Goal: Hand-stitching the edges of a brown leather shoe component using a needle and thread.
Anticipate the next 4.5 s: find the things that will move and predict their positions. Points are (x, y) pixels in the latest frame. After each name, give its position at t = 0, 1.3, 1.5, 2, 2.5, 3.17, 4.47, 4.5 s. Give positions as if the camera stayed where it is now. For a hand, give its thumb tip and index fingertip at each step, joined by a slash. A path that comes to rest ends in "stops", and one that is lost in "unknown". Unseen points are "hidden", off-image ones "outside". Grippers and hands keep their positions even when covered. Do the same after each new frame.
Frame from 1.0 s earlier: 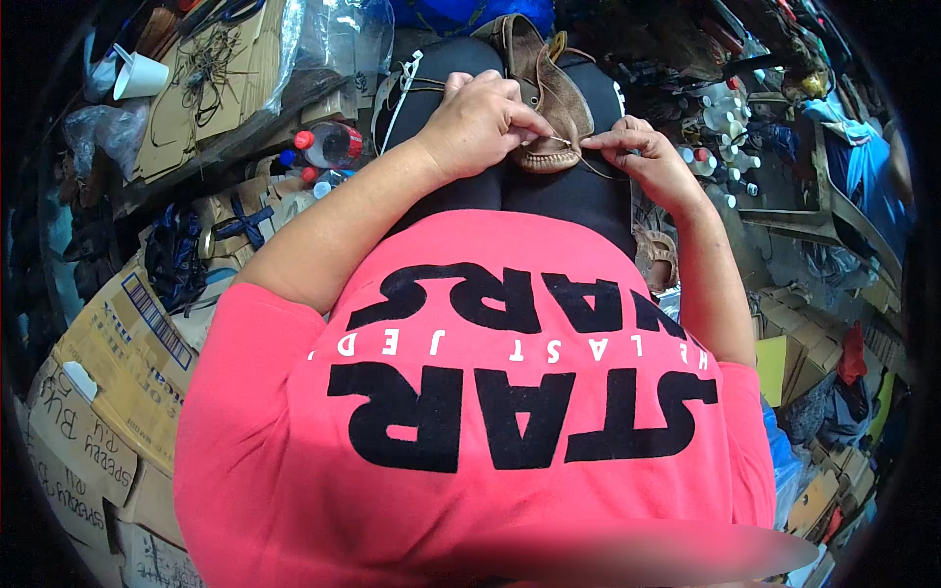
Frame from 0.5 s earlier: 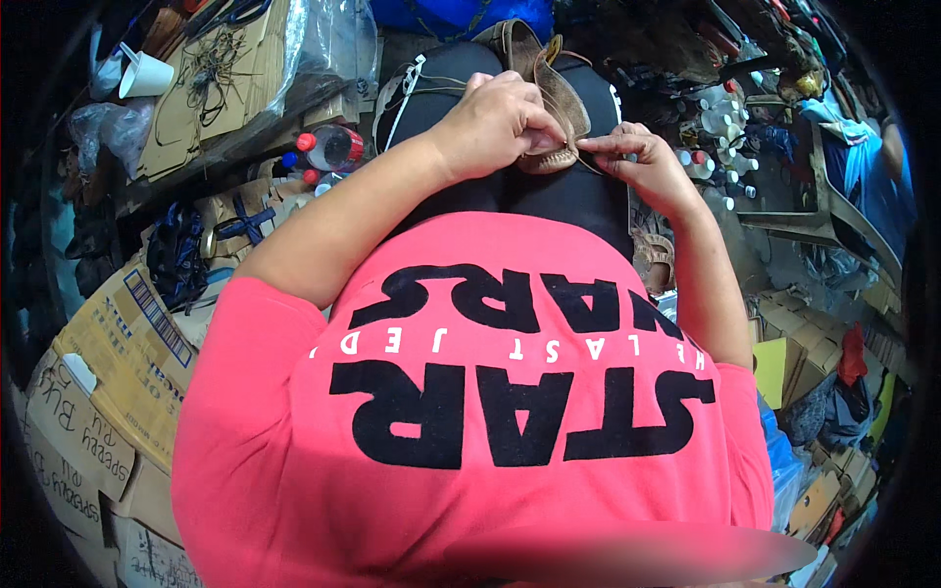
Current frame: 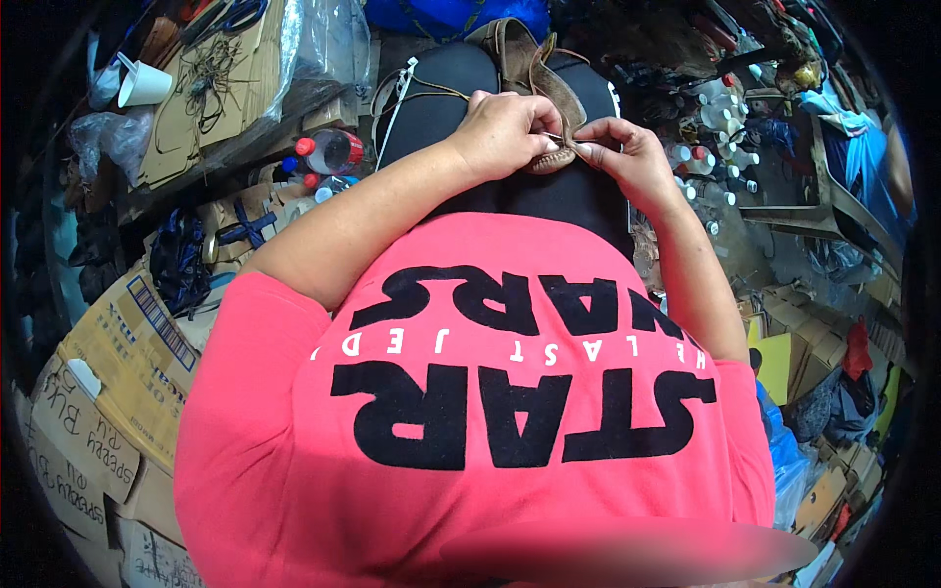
brown leather shoe upper: (550, 97) (545, 95) (514, 103) (514, 103) (514, 103) (526, 119) (538, 106) (541, 106)
tan stitching thread with needles: (569, 143) (564, 135) (561, 144) (580, 136) (553, 139) (580, 142) (570, 164) (570, 165)
left hand: (550, 144)/(547, 135) (534, 145)/(539, 142) (463, 127)/(471, 122) (545, 178)/(538, 185) (97, 150)/(93, 146) (560, 140)/(560, 128) (532, 157)/(557, 157) (535, 156)/(559, 154)
right hand: (579, 152)/(576, 141) (588, 151)/(585, 147) (629, 160)/(624, 156) (601, 135)/(585, 139) (776, 281)/(779, 279) (605, 143)/(598, 131) (594, 166)/(569, 164) (593, 166)/(570, 163)

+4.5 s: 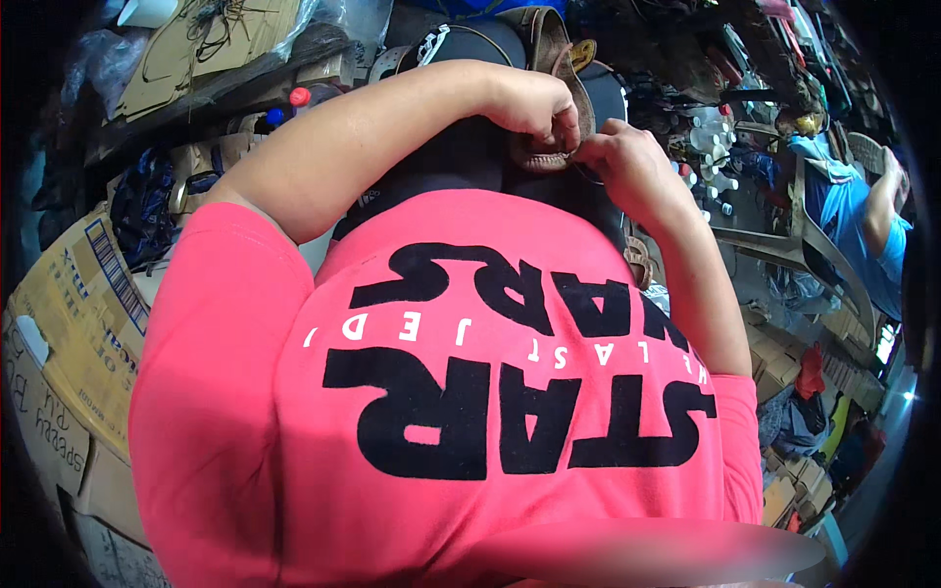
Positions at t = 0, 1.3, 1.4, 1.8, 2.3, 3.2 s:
tan stitching thread with needles: (576, 159) (571, 133) (578, 136) (590, 141) stops
left hand: (544, 143)/(565, 147) (544, 45)/(545, 60) (562, 40)/(571, 72) (543, 18)/(532, 58) (527, 14)/(507, 42) (590, 132)/(587, 118)
right hand: (600, 163)/(578, 156) (593, 150)/(608, 135) (597, 139)/(609, 129) (675, 130)/(661, 166) (693, 167)/(676, 204) (599, 162)/(606, 163)

